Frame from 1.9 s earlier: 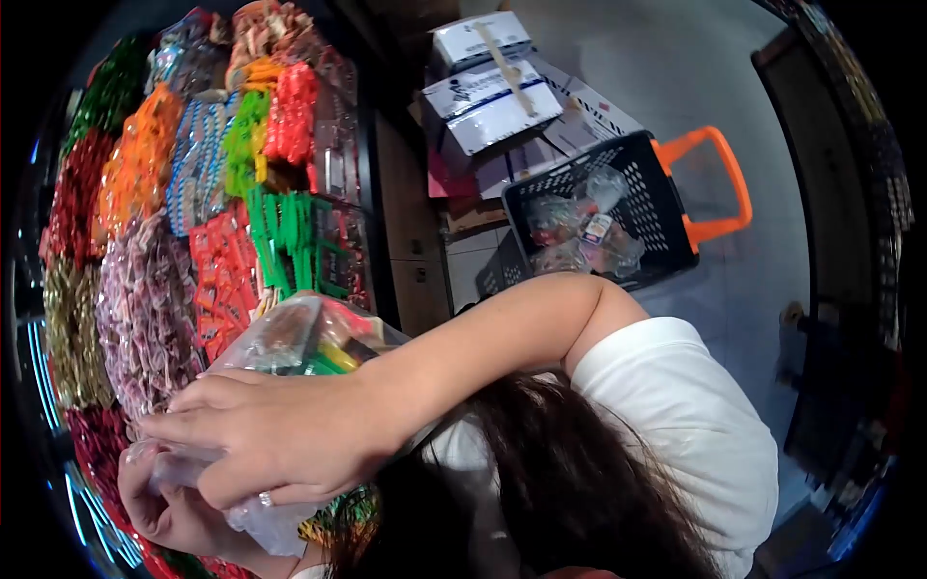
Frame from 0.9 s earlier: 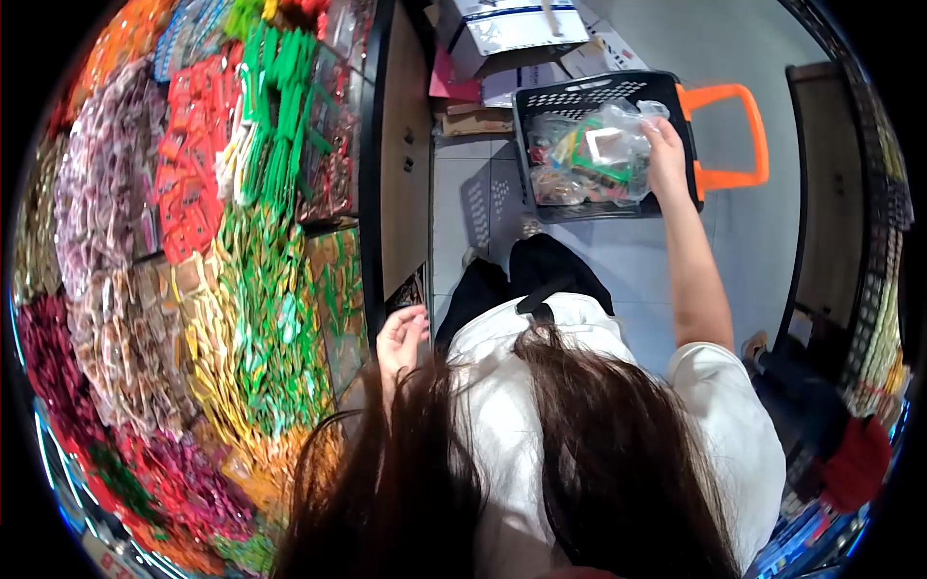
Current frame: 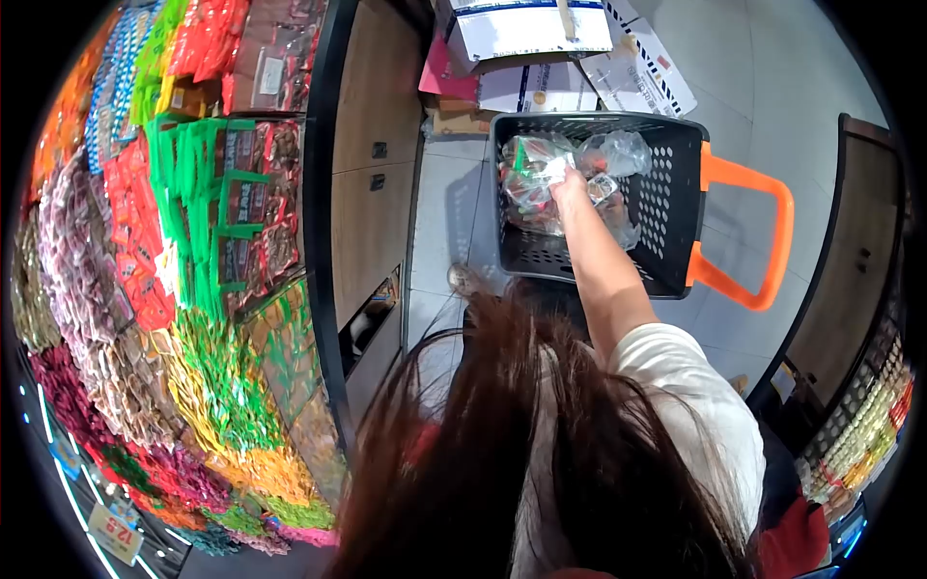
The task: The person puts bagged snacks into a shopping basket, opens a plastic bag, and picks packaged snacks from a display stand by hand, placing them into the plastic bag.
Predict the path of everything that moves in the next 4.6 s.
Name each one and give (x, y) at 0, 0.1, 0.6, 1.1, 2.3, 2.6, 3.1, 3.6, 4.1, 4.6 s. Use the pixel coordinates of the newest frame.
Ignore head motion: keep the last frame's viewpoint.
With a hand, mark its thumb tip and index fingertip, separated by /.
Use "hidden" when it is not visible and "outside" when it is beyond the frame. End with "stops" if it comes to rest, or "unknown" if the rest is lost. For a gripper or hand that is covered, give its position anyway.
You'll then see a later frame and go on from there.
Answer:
clear bag of green and red snacks: (536, 168) (540, 167) (537, 168) (549, 213) (521, 237) (554, 254) (570, 258) (615, 234) (621, 213) (601, 198)
clear snack bag with a printed label: (610, 207) (610, 207) (610, 207) (610, 207) (598, 208) (600, 202) (540, 173) stops
left hand: (419, 402)/(423, 403) (424, 400)/(428, 401) (433, 386)/(437, 389) (454, 359)/(457, 365) (503, 296)/(502, 312) (509, 292)/(508, 307) (521, 288)/(520, 303) (570, 258)/(567, 273) (620, 231)/(622, 236) (606, 248)/(605, 250)
right hand: (565, 164)/(559, 159) (567, 165)/(562, 162) (555, 179)/(551, 177) (553, 253)/(543, 245) (614, 236)/(620, 231) (587, 219)/(591, 215) (539, 216)/(536, 206) (643, 297)/(642, 292) (578, 320)/(595, 295) (576, 314)/(597, 288)

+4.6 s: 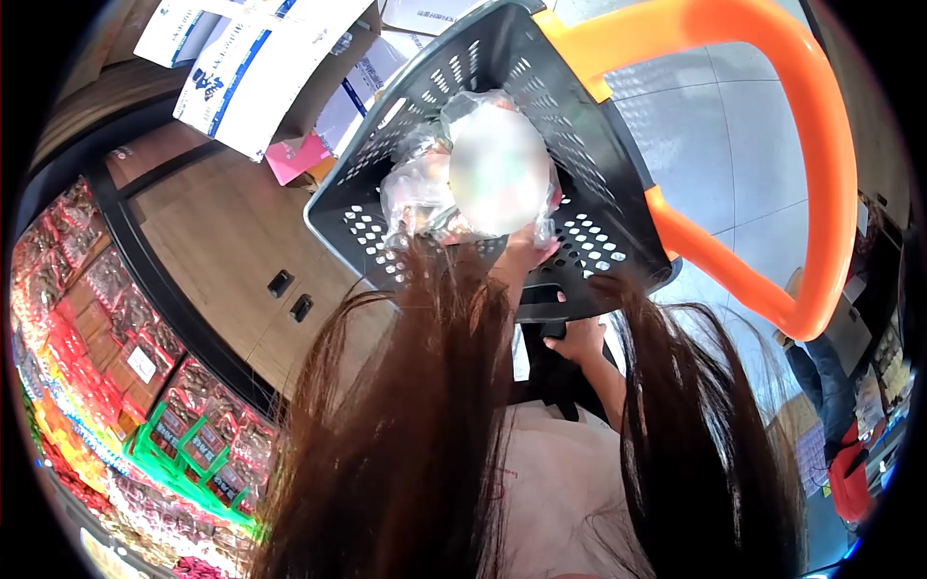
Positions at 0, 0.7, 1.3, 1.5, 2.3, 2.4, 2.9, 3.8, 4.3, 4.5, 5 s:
clear bag of green and red snacks: (501, 177) (507, 195) (506, 181) (511, 187) (496, 203) (496, 203) (496, 203) (496, 203) hidden hidden hidden
black shopping basket with orange handle: (488, 171) (488, 171) (488, 171) (488, 171) (488, 171) (488, 171) (488, 171) (492, 320) (509, 517) (504, 536) (451, 561)
thin clear plastic bag: hidden hidden hidden hidden (319, 424) (306, 433) (362, 445) (562, 482) (626, 464) (591, 487) (527, 513)
left hand: (552, 229)/(555, 229) (454, 299)/(452, 297) (459, 308)/(459, 301) (446, 329)/(445, 318) (314, 432)/(308, 410) (303, 443)/(294, 421) (379, 474)/(375, 462) (581, 494)/(580, 490) (617, 471)/(613, 468) (592, 490)/(583, 493) (540, 515)/(531, 516)
right hand: (547, 343)/(562, 292) (537, 346)/(551, 308) (494, 156)/(493, 144) (489, 154)/(494, 137) (391, 486)/(380, 477) (392, 490)/(381, 480) (453, 477)/(417, 475) (751, 328)/(738, 270) (540, 508)/(539, 497) (501, 516)/(498, 505) (460, 490)/(457, 469)

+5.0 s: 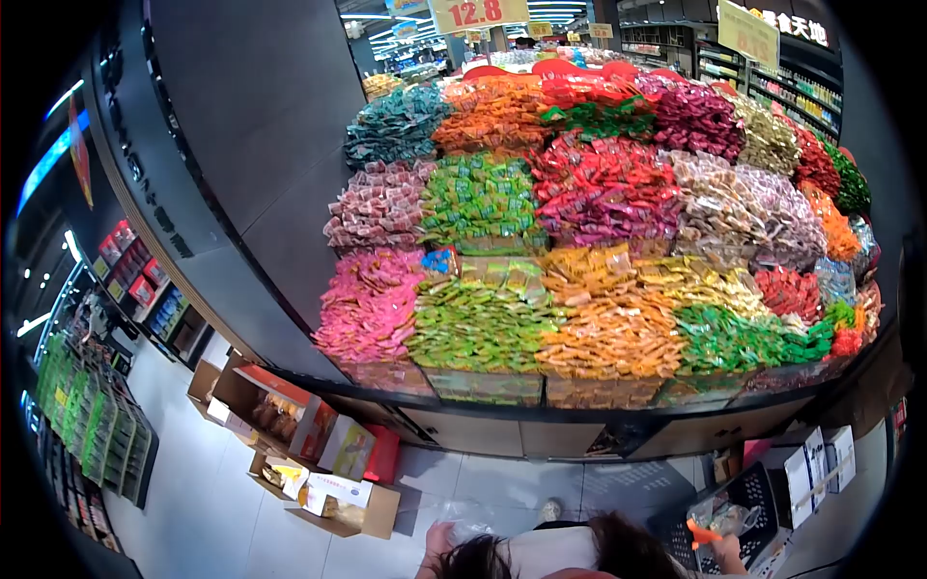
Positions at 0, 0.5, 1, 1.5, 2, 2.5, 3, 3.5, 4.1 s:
black shopping basket with orange handle: (729, 524) (723, 503) (676, 515) stops
thin clear plastic bag: (469, 523) (470, 398) (429, 290) (410, 283) (427, 294) (445, 269) (455, 285) (445, 283) (468, 277)
left hand: (456, 535)/(453, 520) (415, 394)/(430, 377) (384, 300)/(385, 278) (378, 292)/(379, 268) (395, 298)/(402, 283) (424, 293)/(439, 284) (408, 310)/(422, 297) (419, 277)/(410, 262) (429, 277)/(441, 259)
right hand: (708, 534)/(714, 535) (655, 493)/(663, 497) (598, 462)/(608, 469) (569, 452)/(578, 459) (603, 473)/(598, 480) (452, 273)/(447, 271) (484, 312)/(481, 282) (483, 314)/(484, 308) (474, 291)/(472, 285)

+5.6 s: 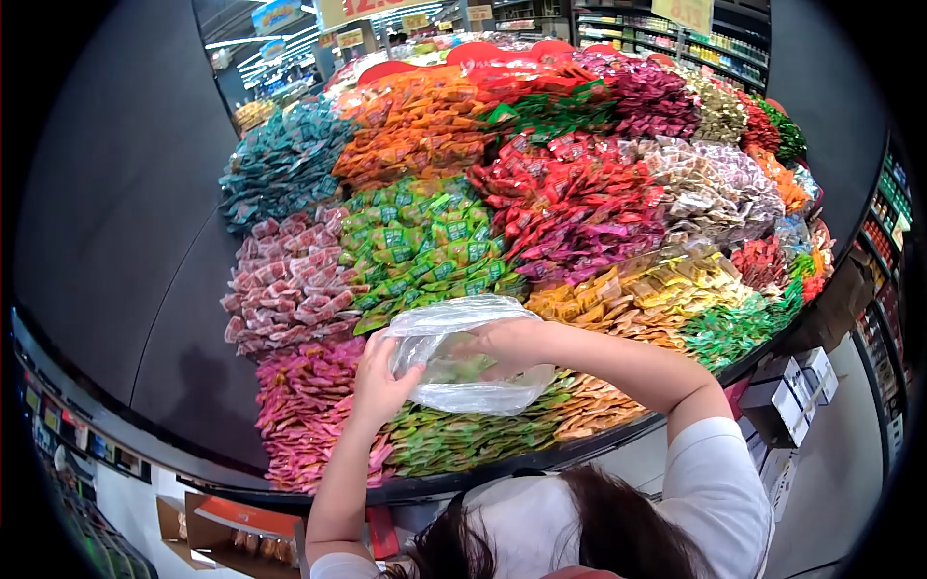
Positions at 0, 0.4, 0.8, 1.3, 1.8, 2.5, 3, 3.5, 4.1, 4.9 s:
thin clear plastic bag: (466, 355) (484, 344) (485, 347) (488, 350) (485, 352) (482, 353) (479, 359) (484, 360) (456, 369) (365, 374)
left hand: (414, 369)/(405, 329) (442, 358)/(434, 332) (445, 360)/(439, 343) (446, 360)/(438, 348) (446, 362)/(438, 350) (443, 360)/(433, 352) (441, 357)/(435, 353) (442, 357)/(433, 349) (398, 405)/(417, 373) (333, 386)/(327, 357)
right hand: (490, 383)/(453, 354) (491, 364)/(473, 331) (490, 366)/(480, 340) (490, 366)/(480, 341) (489, 367)/(481, 342) (488, 365)/(484, 346) (489, 366)/(485, 347) (491, 367)/(482, 346) (473, 371)/(440, 345) (363, 385)/(344, 372)

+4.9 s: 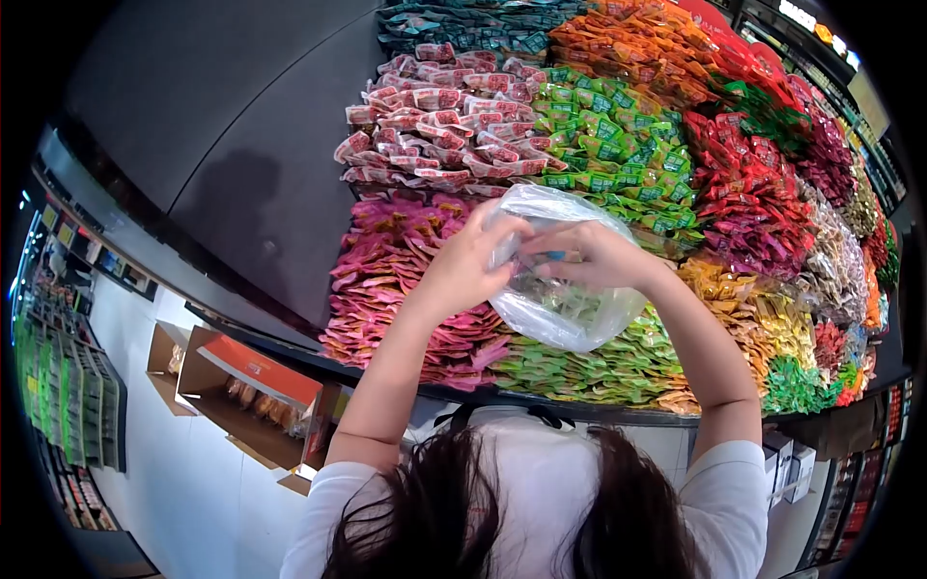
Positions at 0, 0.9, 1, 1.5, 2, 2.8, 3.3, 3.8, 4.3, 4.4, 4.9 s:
thin clear plastic bag: (562, 268) (551, 271) (563, 276) (579, 258) (577, 270) (576, 274) (575, 275) (573, 277) (580, 291) stops
teal snack packet: hidden hidden hidden hidden hidden hidden hidden outside (502, 12) (497, 57) (515, 194)
teal snack packet: hidden hidden hidden hidden hidden hidden hidden outside (545, 11) (543, 58) (604, 160)
left hand: (510, 265)/(523, 227) (473, 238)/(498, 219) (484, 248)/(513, 230) (509, 255)/(525, 229) (509, 262)/(519, 226) (507, 261)/(515, 227) unknown
right hand: (550, 279)/(527, 254) (599, 316)/(571, 308) (606, 310)/(575, 301) (575, 237)/(551, 216) (555, 18)/(551, 12) outside (526, 3)/outside outside (560, 4)/(552, 6) (560, 48)/(548, 49) (608, 161)/(612, 155)

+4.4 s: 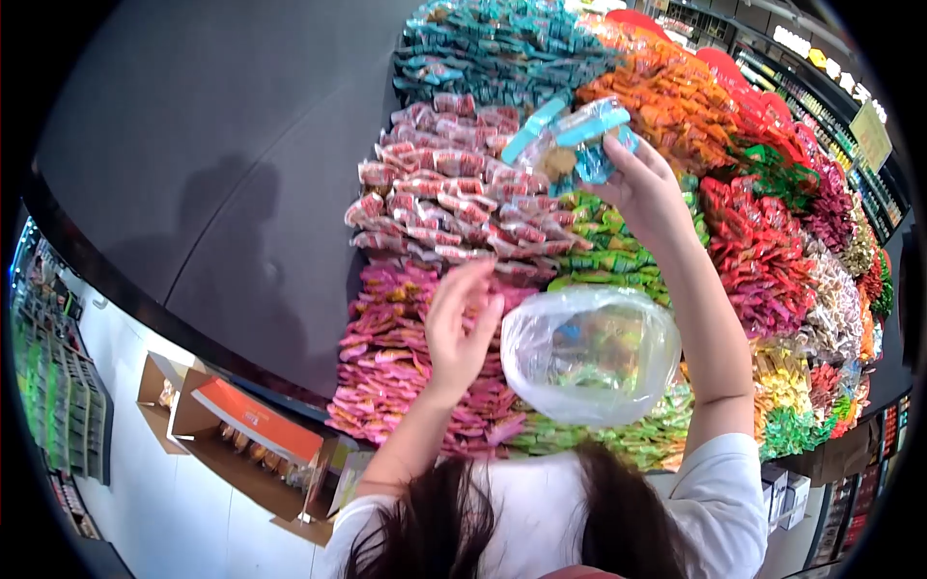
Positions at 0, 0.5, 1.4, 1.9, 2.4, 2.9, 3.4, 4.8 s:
teal snack packet: (539, 135) (550, 295) (583, 350) (571, 336) (585, 320) (596, 363) (596, 376) (596, 376)
teal snack packet: (591, 143) (649, 273) (645, 385) (633, 337) (621, 364) (619, 335) (631, 339) (636, 337)
left hand: (502, 304)/(488, 263) (537, 292)/(541, 282) (586, 350)/(585, 338) (558, 327)/(563, 325) (567, 318)/(577, 309) (586, 379)/(606, 364) (592, 367)/(592, 359) (595, 388)/(597, 358)
right hand: (613, 136)/(595, 130) (655, 278)/(656, 265) (661, 383)/(643, 350) (643, 345)/(641, 322) (626, 379)/(621, 361) (630, 349)/(627, 324) (643, 356)/(643, 325) (645, 345)/(641, 331)

